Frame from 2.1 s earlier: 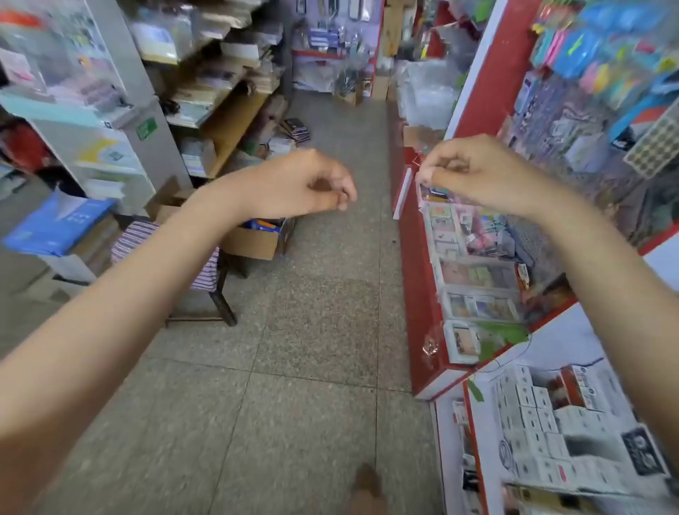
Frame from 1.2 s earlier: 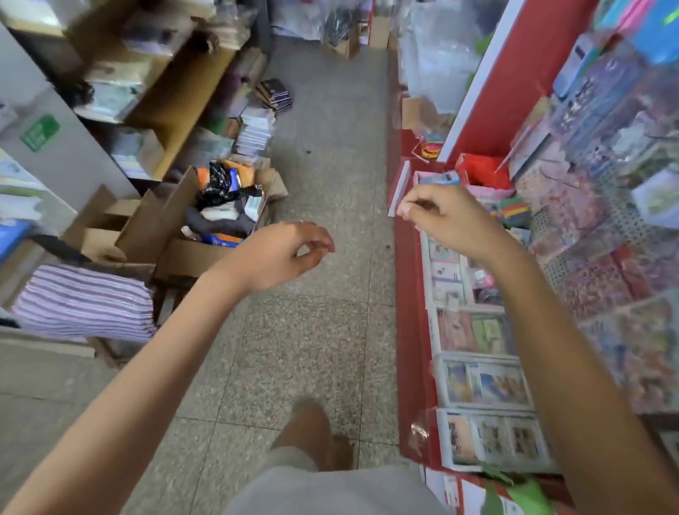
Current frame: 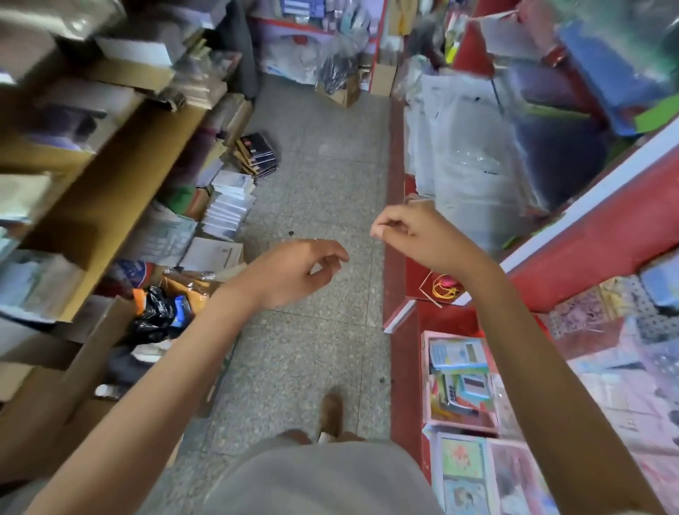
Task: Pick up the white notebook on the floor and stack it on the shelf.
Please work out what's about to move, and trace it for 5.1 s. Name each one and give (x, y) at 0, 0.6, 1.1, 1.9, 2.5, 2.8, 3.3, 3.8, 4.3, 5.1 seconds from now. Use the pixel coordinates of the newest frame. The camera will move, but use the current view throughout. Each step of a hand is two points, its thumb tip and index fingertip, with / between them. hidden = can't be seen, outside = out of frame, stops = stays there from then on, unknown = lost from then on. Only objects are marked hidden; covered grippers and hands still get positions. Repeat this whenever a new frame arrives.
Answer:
left hand: (331, 270)/(346, 260) (278, 124)/(288, 122) (253, 59)/(259, 59) (187, 44)/(189, 40) (174, 134)/(175, 127) (200, 210)/(202, 208) (217, 256)/(195, 252) (215, 262)/(205, 267) (220, 267)/(209, 281) (225, 279)/(225, 290)
right hand: (376, 230)/(371, 237) (315, 102)/(313, 107) (272, 45)/(271, 52) (196, 45)/(199, 48) (186, 125)/(189, 129) (198, 186)/(199, 189) (220, 243)/(207, 250) (208, 261)/(209, 263) (218, 273)/(216, 272) (215, 263)/(211, 265)

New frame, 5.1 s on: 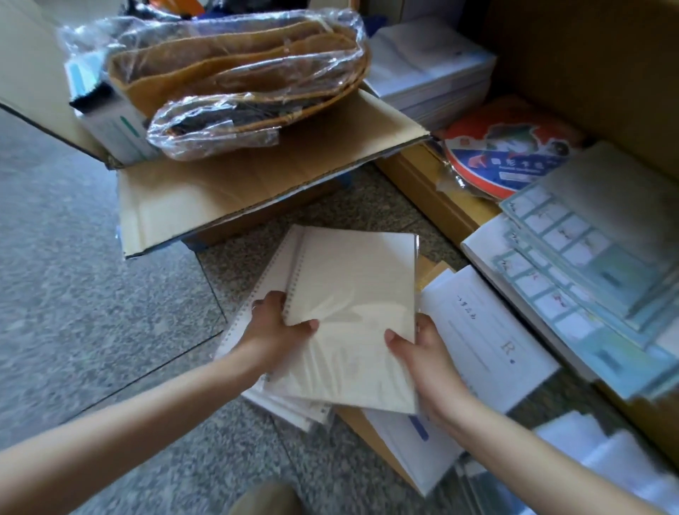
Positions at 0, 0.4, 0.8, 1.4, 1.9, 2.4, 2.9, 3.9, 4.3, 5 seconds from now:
white spiral notebook in plastic wrap: (348, 316) (617, 238) outside outside outside outside outside outside stops
white spiral notebook in plastic wrap: (265, 308) (265, 308) (265, 308) (265, 308) (265, 308) (265, 308) (265, 308) (265, 308) (265, 308) (296, 314)
left hand: (316, 320)/(292, 299) (525, 269)/(515, 202) outside outside outside outside outside (463, 213)/(464, 212) (294, 327)/(291, 280) (291, 309)/(253, 292)
right hand: (384, 330)/(389, 314) outside outside outside outside outside outside (525, 203)/(501, 214) (363, 327)/(356, 323) (352, 341)/(346, 315)

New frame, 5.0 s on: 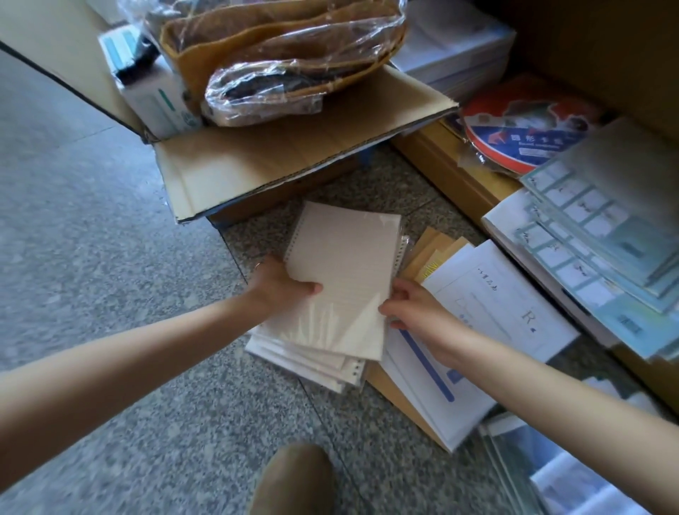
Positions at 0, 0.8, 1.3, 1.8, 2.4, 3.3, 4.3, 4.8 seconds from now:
white spiral notebook in plastic wrap: (334, 278) (600, 235) outside outside outside outside outside outside
left hand: (318, 281)/(279, 267) (501, 294)/(502, 229) (624, 69)/(591, 17) outside outside outside outside outside
right hand: (381, 308)/(373, 285) (642, 276)/(669, 267) outside (641, 85)/(628, 24) outside outside outside outside

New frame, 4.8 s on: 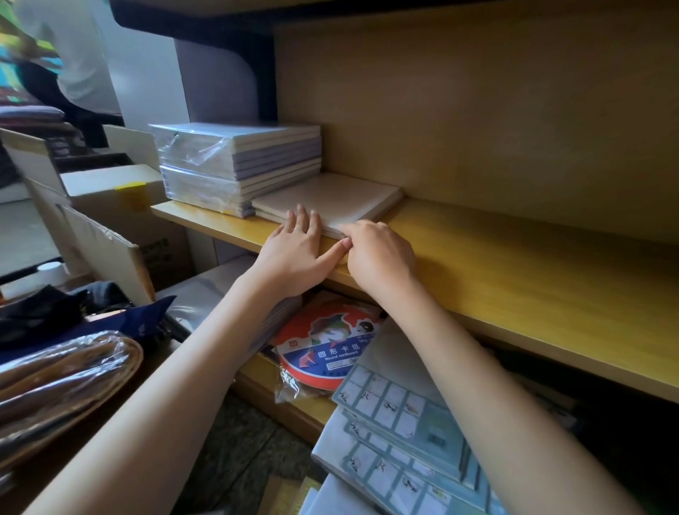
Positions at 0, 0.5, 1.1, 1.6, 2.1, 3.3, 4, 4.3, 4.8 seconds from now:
white spiral notebook in plastic wrap: (331, 199) (329, 200) (313, 213) (313, 213) (313, 213) (313, 213) (313, 213) (313, 213) hidden
white spiral notebook in plastic wrap: outside outside outside outside outside outside (362, 198) (350, 219) (331, 205)
left hand: (347, 239)/(315, 205) (338, 241)/(335, 216) (328, 240)/(335, 223) outside/(268, 513) outside outside/(203, 494) (325, 266)/(324, 236) (327, 270)/(332, 250) (304, 237)/(315, 222)
right hand: (354, 231)/(338, 216) (354, 232)/(341, 206) (352, 225)/(347, 216) (306, 494)/(291, 509) outside (390, 501)/(388, 438) (423, 197)/(425, 190) (409, 212)/(416, 213) (345, 254)/(362, 222)

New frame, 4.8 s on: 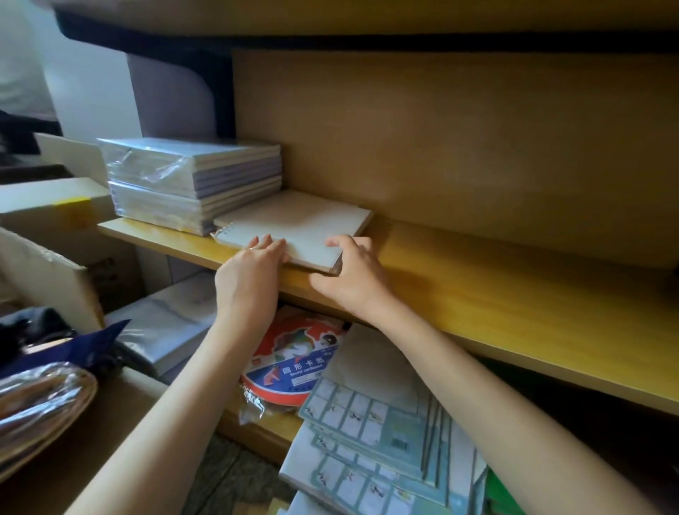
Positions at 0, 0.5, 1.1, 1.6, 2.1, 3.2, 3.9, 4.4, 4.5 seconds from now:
white spiral notebook in plastic wrap: (295, 225) (287, 213) (271, 216) stops
white spiral notebook in plastic wrap: outside outside outside outside outside outside outside (369, 136) (358, 135)
left hand: (269, 256)/(279, 241) (283, 270)/(312, 236) (299, 264)/(300, 229) (282, 411)/(289, 356) outside outside/(194, 500) (153, 510)/(187, 474) (166, 284)/(178, 216) (208, 294)/(230, 232)
right hand: (310, 271)/(325, 241) (329, 265)/(316, 223) (323, 256)/(306, 226) (299, 395)/(291, 398) outside outside/(291, 514) (348, 465)/(340, 437) (451, 208)/(463, 184) (427, 213)/(431, 185)

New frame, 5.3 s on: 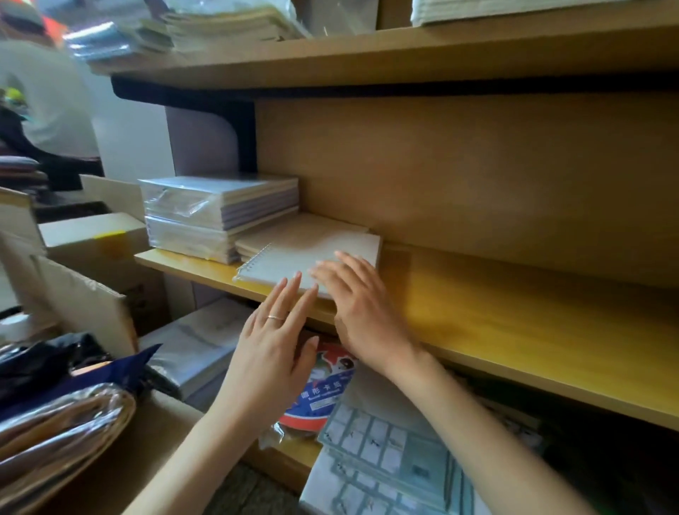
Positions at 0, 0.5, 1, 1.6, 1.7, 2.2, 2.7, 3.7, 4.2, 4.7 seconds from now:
white spiral notebook in plastic wrap: (313, 258) (310, 259) (302, 237) (299, 251) stops
left hand: (315, 336)/(317, 286) (314, 327)/(310, 281) (310, 318)/(305, 277) (267, 463)/(283, 442) outside outside outside outside outside/(250, 508) (249, 499)/(273, 481)
right hand: (337, 299)/(315, 269) (337, 283)/(343, 268) (328, 254)/(328, 262) (288, 424)/(283, 430) outside outside outside outside outside (439, 437)/(403, 408)

